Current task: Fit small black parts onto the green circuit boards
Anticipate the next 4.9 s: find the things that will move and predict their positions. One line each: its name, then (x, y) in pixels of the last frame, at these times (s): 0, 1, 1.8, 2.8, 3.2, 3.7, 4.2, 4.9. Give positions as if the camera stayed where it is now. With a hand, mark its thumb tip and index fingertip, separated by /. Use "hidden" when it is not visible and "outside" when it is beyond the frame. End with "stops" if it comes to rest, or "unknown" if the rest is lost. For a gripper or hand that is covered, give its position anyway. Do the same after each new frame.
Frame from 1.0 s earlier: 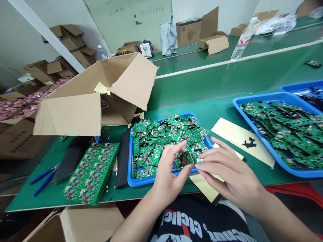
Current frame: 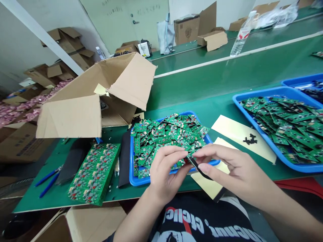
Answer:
small green circuit board: (191, 160) (191, 166) (189, 164) (190, 166) (190, 167) (187, 175) (189, 166) (194, 173)
thin black foam strip: (201, 171) (217, 179) hidden (202, 157) (210, 160) (215, 153) (212, 166) (209, 154)
left hand: (193, 164)/(189, 155) (186, 165)/(187, 164) (200, 179)/(186, 152) (194, 168)/(187, 149) (191, 172)/(186, 154) (187, 170)/(194, 163) (189, 167)/(185, 150) (197, 170)/(200, 162)
right hand: (201, 164)/(194, 159) (197, 174)/(205, 177) (195, 164)/(195, 171) (197, 153)/(193, 159) (197, 151)/(195, 158) (201, 152)/(190, 149) (198, 162)/(198, 173) (208, 151)/(203, 159)

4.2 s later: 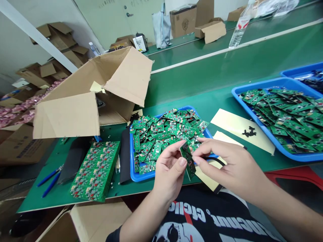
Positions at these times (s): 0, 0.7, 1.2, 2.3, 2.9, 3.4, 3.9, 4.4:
small green circuit board: (188, 160) (194, 166) (195, 153) (197, 162) (192, 155) (191, 157) (193, 163) (194, 159)
thin black foam strip: (212, 159) (208, 147) (206, 140) (225, 177) (220, 177) hidden hidden hidden
left hand: (188, 160)/(184, 144) (196, 163)/(200, 155) (202, 164)/(197, 146) (196, 168)/(198, 156) (189, 159)/(190, 148) (194, 166)/(191, 149) (190, 160)/(190, 153) (191, 155)/(189, 151)
right hand: (197, 155)/(198, 166) (207, 144)/(203, 152) (233, 134)/(231, 117) (202, 165)/(192, 157) (196, 161)/(201, 167) (195, 156)/(195, 162) (196, 156)/(193, 163) (198, 152)/(194, 159)

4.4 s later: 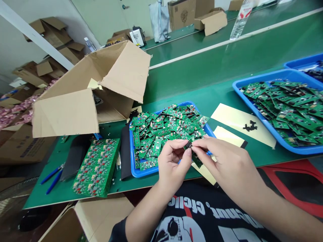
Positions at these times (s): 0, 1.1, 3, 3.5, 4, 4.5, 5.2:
small green circuit board: (193, 154) (188, 147) hidden hidden hidden hidden hidden
small green circuit board: hidden hidden hidden hidden hidden (172, 115) (180, 116)
thin black foam strip: hidden hidden hidden (214, 100) (193, 106) (194, 107) (193, 110)
right hand: (198, 147)/(193, 154) (192, 146)/(194, 156) (279, 81)/(294, 86) (213, 101)/(214, 102) (194, 106)/(193, 107) (195, 109)/(193, 109) (188, 111)/(192, 109)

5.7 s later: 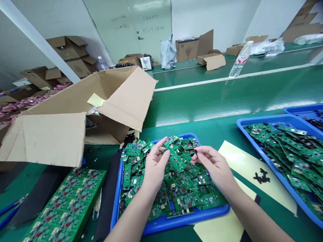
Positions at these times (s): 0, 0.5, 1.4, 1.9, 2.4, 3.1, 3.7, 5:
small green circuit board: (175, 157) (188, 163) (190, 167) (189, 166) (184, 170) (187, 176) (187, 172) (190, 168)
thin black foam strip: (194, 152) (195, 159) (194, 163) (192, 163) (196, 162) (192, 164) (193, 165) (197, 165)
left hand: (171, 151)/(169, 140) (189, 162)/(191, 159) (192, 170)/(190, 173) (189, 165)/(191, 167) (184, 164)/(185, 152) (189, 165)/(190, 160) (188, 166)/(189, 157) (197, 177)/(191, 161)
right hand: (197, 153)/(194, 152) (199, 158)/(191, 160) (202, 163)/(190, 160) (194, 165)/(192, 170) (200, 162)/(199, 167) (195, 166)/(195, 173) (197, 165)/(195, 170) (193, 171)/(193, 169)

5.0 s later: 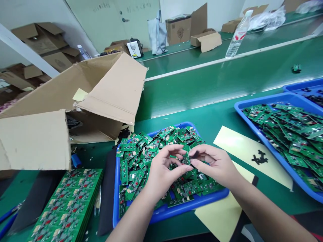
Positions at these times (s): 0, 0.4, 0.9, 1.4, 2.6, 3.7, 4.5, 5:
small green circuit board: (186, 159) (189, 160) (187, 160) (191, 165) (192, 160) (186, 166) (185, 169) (191, 162)
thin black foam strip: (193, 155) (195, 165) (189, 159) hidden hidden hidden hidden hidden
left hand: (194, 167)/(187, 152) (191, 165)/(190, 157) (183, 159)/(188, 157) (195, 170)/(191, 160) (197, 169)/(195, 156) (192, 156)/(194, 158) (195, 162)/(193, 158) (197, 169)/(194, 154)
right hand: (190, 161)/(190, 160) (195, 157)/(190, 154) (190, 165)/(189, 159) (191, 172)/(188, 160) (199, 159)/(196, 159) (203, 153)/(197, 155) (208, 157)/(199, 153) (201, 158)/(197, 160)

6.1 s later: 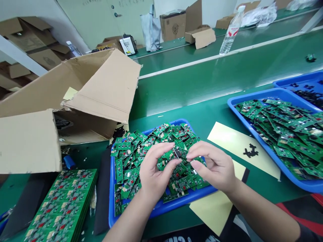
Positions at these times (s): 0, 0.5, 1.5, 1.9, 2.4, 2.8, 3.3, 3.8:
small green circuit board: (178, 154) (183, 156) (185, 170) (180, 164) hidden hidden hidden hidden
yellow backing sheet with black foam edge: (217, 200) (217, 200) (217, 200) (217, 200) (217, 200) (222, 201) (229, 203) (226, 204)
left hand: (179, 160)/(174, 147) (181, 159)/(180, 151) (189, 163)/(184, 153) (184, 154)/(176, 136) unknown
right hand: (191, 161)/(188, 162) (189, 157)/(188, 163) (187, 156)/(181, 157) (177, 147)/(174, 145) (297, 109)/(299, 106) (306, 107)/(314, 102) (213, 238)/(203, 233) (202, 234)/(194, 232)

